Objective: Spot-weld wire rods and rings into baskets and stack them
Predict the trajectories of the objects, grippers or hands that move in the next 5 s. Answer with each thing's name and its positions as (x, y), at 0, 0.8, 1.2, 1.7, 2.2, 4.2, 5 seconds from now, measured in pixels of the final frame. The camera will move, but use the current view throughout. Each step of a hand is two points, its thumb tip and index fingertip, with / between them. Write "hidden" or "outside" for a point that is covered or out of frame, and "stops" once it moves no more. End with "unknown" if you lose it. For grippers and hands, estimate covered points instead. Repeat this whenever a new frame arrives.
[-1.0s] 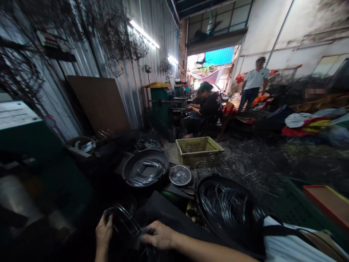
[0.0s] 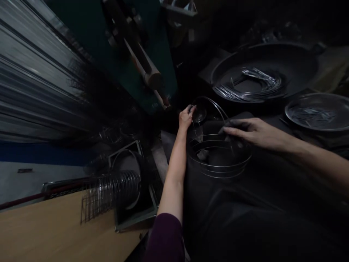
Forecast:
round wire basket with arched handle: (218, 142) (219, 144) (212, 147) (208, 147) (205, 135) (218, 144) (196, 138)
left hand: (194, 107)/(196, 108) (202, 107)/(203, 106) (206, 168)/(204, 155) (188, 109)/(187, 104) (194, 109)/(193, 110) (203, 108)/(203, 102) (191, 149)/(179, 134)
right hand: (221, 130)/(216, 132) (233, 139)/(228, 142) (214, 141)/(212, 139) (214, 140)/(209, 142) (211, 132)/(209, 134) (221, 131)/(218, 136) (183, 121)/(189, 120)

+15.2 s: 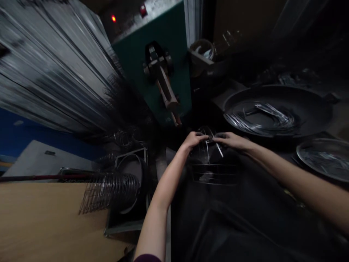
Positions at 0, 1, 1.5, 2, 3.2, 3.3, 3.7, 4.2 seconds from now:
round wire basket with arched handle: (213, 160) (211, 159) (219, 155) (220, 147) (218, 162) (212, 162) (211, 167) (195, 145)
left hand: (211, 136)/(208, 140) (210, 133)/(212, 130) (217, 128)/(219, 127) (218, 125)/(218, 124) unknown
right hand: (208, 137)/(210, 142) (210, 145)/(214, 142) (219, 141)/(222, 138) (217, 140)/(218, 136) (223, 141)/(221, 142) (224, 141)/(221, 142) (212, 150)/(213, 153) (189, 126)/(193, 128)

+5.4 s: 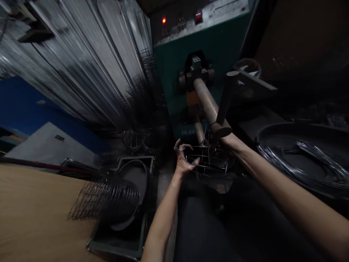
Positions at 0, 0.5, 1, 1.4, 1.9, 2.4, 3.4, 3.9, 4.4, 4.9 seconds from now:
round wire basket with arched handle: (207, 156) (206, 156) (225, 171) (237, 180) outside outside (241, 227) (246, 227) (237, 226) (245, 239)
right hand: (208, 131)/(210, 133) (205, 133)/(208, 134) (227, 130)/(232, 137) (225, 199)/(216, 194) (284, 201)/(264, 181) (253, 194)/(237, 178) (227, 155)/(219, 147) (230, 153)/(221, 147) (223, 151)/(219, 149) (247, 168)/(241, 169)

